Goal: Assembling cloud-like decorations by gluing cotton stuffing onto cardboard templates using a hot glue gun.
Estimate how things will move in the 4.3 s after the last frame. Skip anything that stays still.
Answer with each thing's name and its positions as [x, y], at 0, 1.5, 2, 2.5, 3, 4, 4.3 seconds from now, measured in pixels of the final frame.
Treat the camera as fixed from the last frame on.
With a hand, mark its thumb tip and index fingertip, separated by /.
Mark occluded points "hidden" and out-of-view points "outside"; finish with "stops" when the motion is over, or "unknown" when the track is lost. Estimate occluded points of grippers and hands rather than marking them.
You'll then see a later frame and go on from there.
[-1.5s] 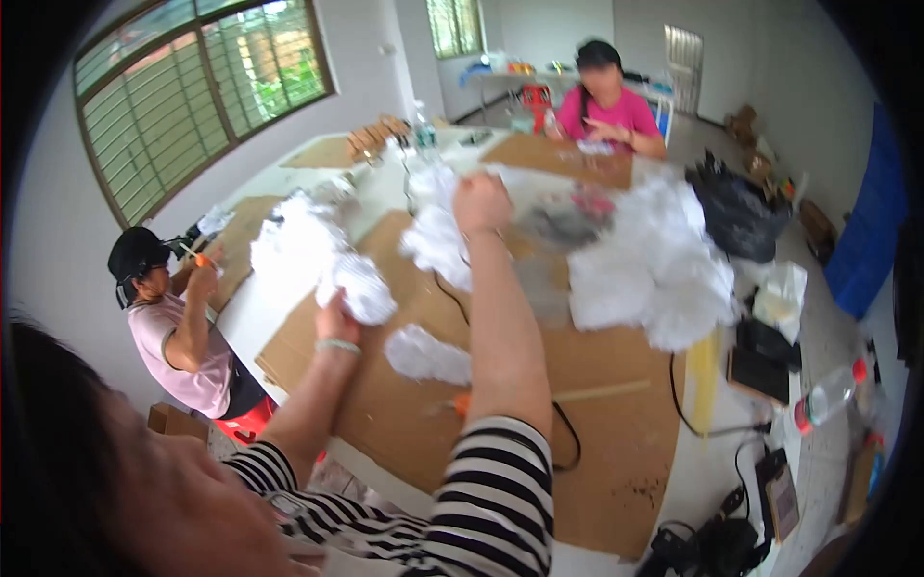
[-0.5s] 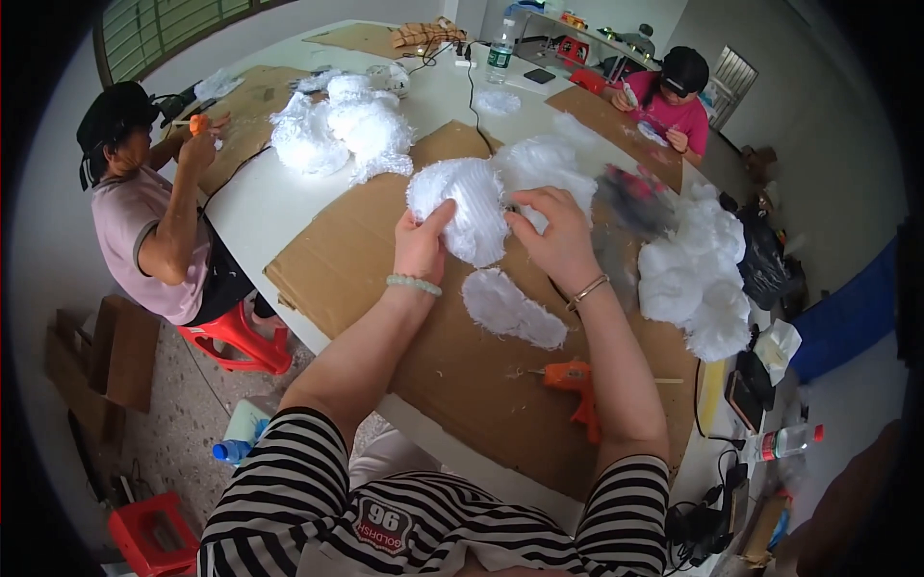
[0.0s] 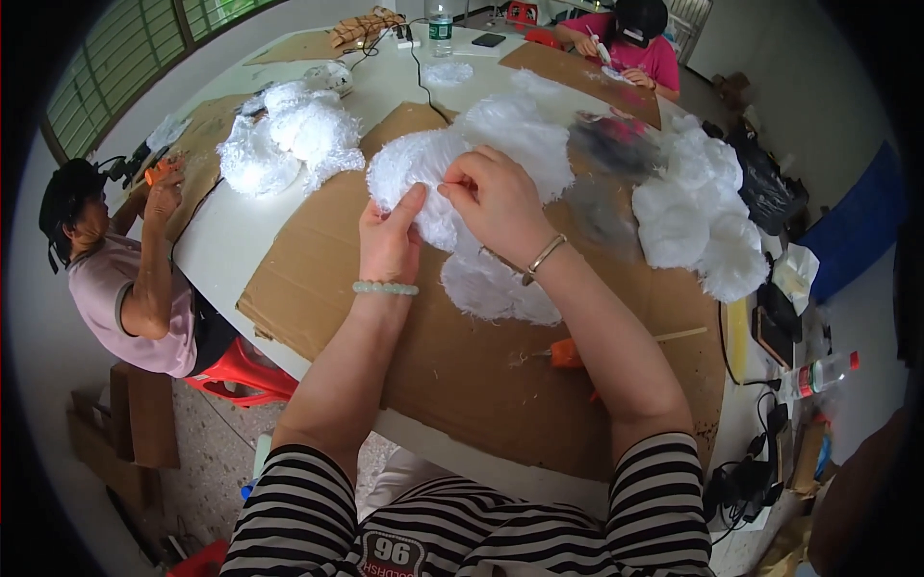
stack of white fabric pieces: [416, 176] [399, 195] [406, 191] [405, 198] [401, 195] [421, 190] [429, 184]
white fabric piece: [455, 180] [504, 139] [515, 143] stops
left hand: [419, 190]/[412, 173] [376, 191]/[370, 184] [383, 185]/[377, 180] [384, 191]/[376, 179] [378, 191]/[373, 179] [403, 188]/[398, 176] [419, 185]/[413, 172]
right hand: [448, 191]/[459, 184] [509, 111]/[519, 111] [689, 261]/outside unknown

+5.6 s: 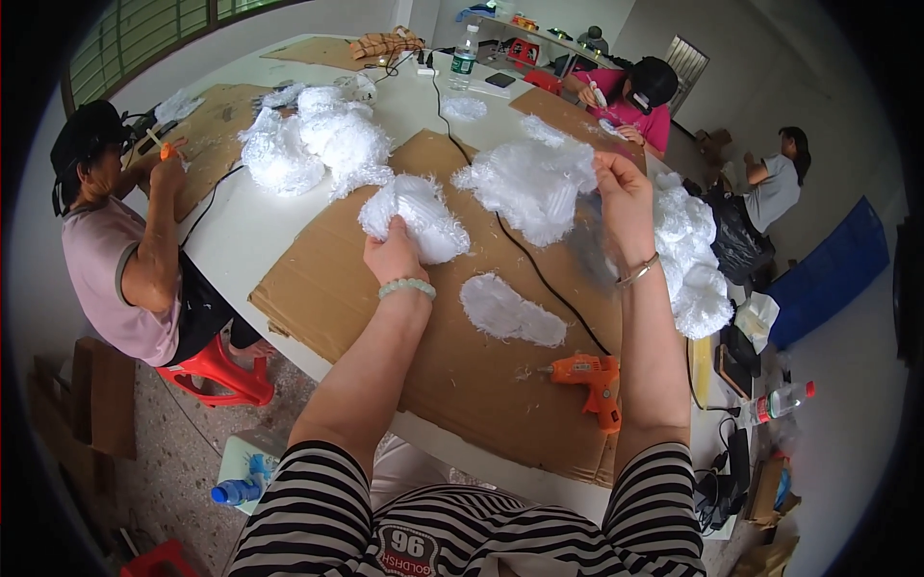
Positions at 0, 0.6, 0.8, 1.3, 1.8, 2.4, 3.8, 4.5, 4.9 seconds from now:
stack of white fabric pieces: [416, 216] [435, 217] [435, 213] [439, 213] [405, 216] [426, 211] [428, 210] [417, 220] [422, 220]
white fabric piece: [549, 173] [524, 181] [512, 178] [512, 178] [512, 178] hidden hidden hidden hidden
white fabric piece: hidden hidden hidden [450, 205] [613, 124] [511, 191] [511, 191] hidden hidden
white fabric piece: hidden hidden hidden hidden hidden hidden hidden [552, 142] [536, 171]
left hand: [395, 215]/[390, 212] [408, 210]/[409, 209] [412, 203]/[416, 201] [431, 207]/[428, 202] [397, 212]/[390, 207] [393, 203]/[404, 199] [403, 204]/[404, 200] [405, 212]/[402, 210] [401, 210]/[400, 209]
right hand: [596, 160]/[588, 157] [542, 149]/[545, 156] [544, 137]/[553, 133] [462, 204]/[465, 204] [633, 122]/[628, 120] [487, 165]/[501, 155] [517, 155]/[532, 143] [581, 132]/[576, 132] [562, 140]/[568, 142]

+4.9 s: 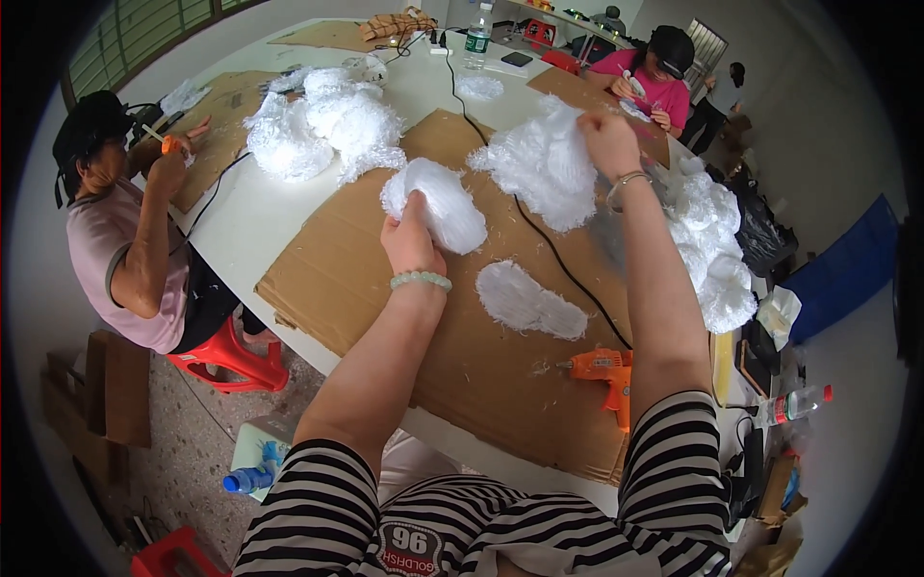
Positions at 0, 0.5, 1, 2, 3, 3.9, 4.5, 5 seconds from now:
orange hot glue gun: [606, 374] [606, 374] [606, 374] [606, 374] [617, 375] [675, 345] [786, 348] [679, 335]
white fabric piece: hidden [465, 194] [483, 181] [546, 173] stops
left hand: [413, 192]/[412, 191] [428, 187]/[435, 181] [436, 191]/[430, 181] [420, 181]/[413, 174] [419, 182]/[418, 177] [415, 184]/[416, 178] [410, 184]/[410, 180] [417, 186]/[417, 180]
right hand: [584, 119]/[590, 122] [475, 181]/[486, 173] [516, 165]/[518, 167] [592, 143]/[594, 127] [623, 427]/[645, 403] [684, 390]/[681, 378] [757, 387]/[749, 359] [676, 380]/[701, 363]

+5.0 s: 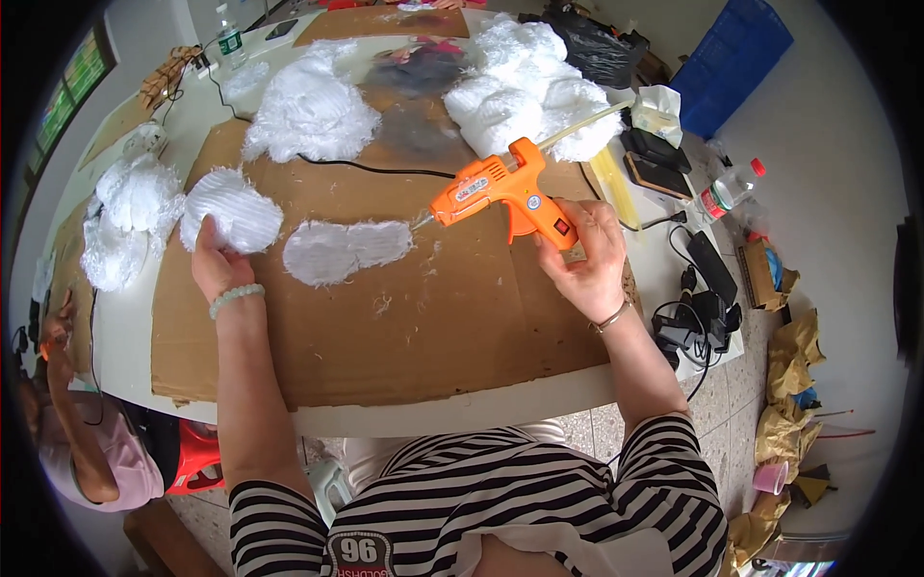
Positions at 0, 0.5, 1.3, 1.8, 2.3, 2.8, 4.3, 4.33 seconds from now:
orange hot glue gun: [502, 189] [457, 243] [457, 257] [429, 263] [422, 265] [428, 259] [511, 219] [509, 218]
right hand: [549, 235]/[563, 202] [499, 278]/[506, 248] [499, 298]/[514, 273] [455, 314]/[418, 258] [443, 317]/[409, 264] [447, 325]/[416, 282] [512, 182]/[522, 149] [512, 176]/[520, 143]

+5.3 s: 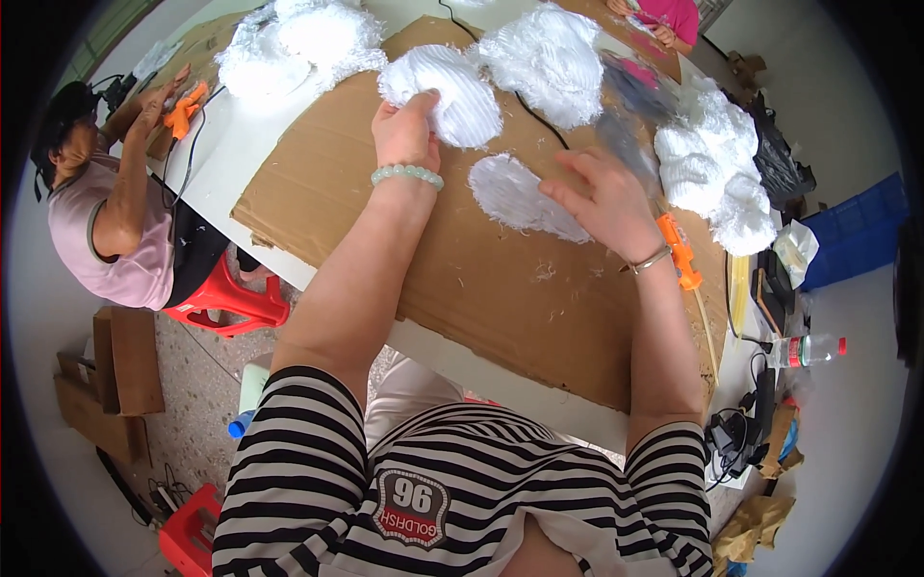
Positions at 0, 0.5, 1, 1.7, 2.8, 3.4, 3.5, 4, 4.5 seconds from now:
stack of white fabric pieces: [442, 94] [482, 97] [469, 101] [483, 98] [426, 113] [443, 108] [446, 107] [440, 108] [443, 98]
white fabric piece: hidden hidden hidden hidden [704, 120] [545, 56] [535, 70] [536, 68] [538, 46]
left hand: [433, 92]/[418, 82] [486, 100]/[480, 79] [460, 85]/[460, 78] [503, 103]/[488, 81] [417, 93]/[404, 93] [438, 89]/[425, 85] [436, 88]/[428, 84] [431, 88]/[424, 85] [440, 91]/[436, 80]
right hand: [552, 193]/[564, 166] [513, 95]/[519, 85] [519, 95]/[519, 88] [517, 105]/[517, 98] [713, 116]/[704, 92] [568, 27]/[578, 24] [550, 56]/[559, 57] [569, 60]/[569, 53] [513, 46]/[520, 27]

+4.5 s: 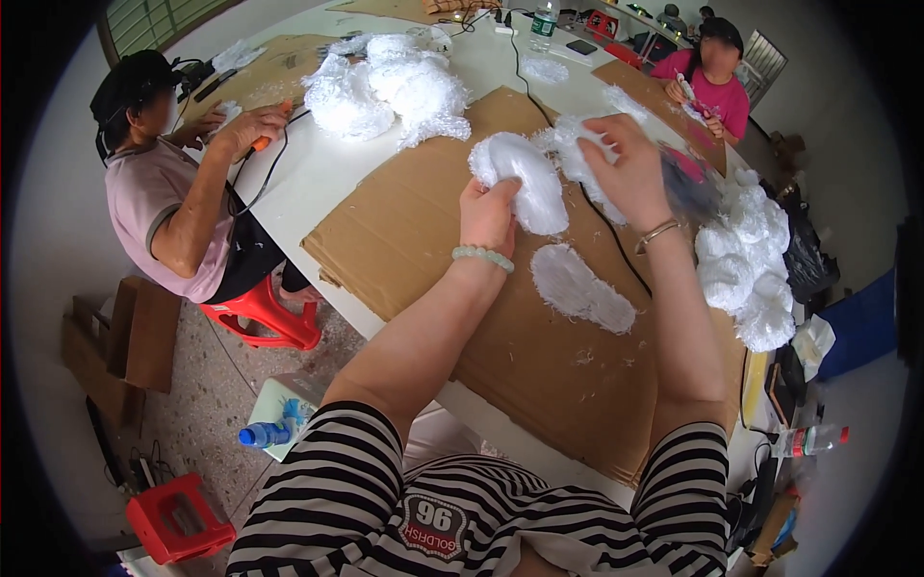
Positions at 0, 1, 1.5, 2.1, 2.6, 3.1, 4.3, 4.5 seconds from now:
stack of white fabric pieces: [520, 180] [534, 173] [498, 189] [507, 191] [526, 187] [523, 188] stops
white fabric piece: hidden [574, 173] [714, 163] [680, 127] [622, 154] [627, 159] stops
left hand: [519, 175]/[516, 161] [514, 167]/[511, 160] [481, 169]/[478, 167] [490, 170]/[486, 168] [503, 163]/[507, 167] [501, 165]/[502, 170] [495, 171]/[494, 163] [499, 168]/[497, 162]
right hand: [589, 143]/[597, 125] [608, 159]/[602, 160] [722, 155]/[713, 148] [685, 116]/[680, 116] [635, 135]/[645, 128] [664, 150]/[656, 147] [622, 148]/[608, 122] [644, 131]/[643, 109]

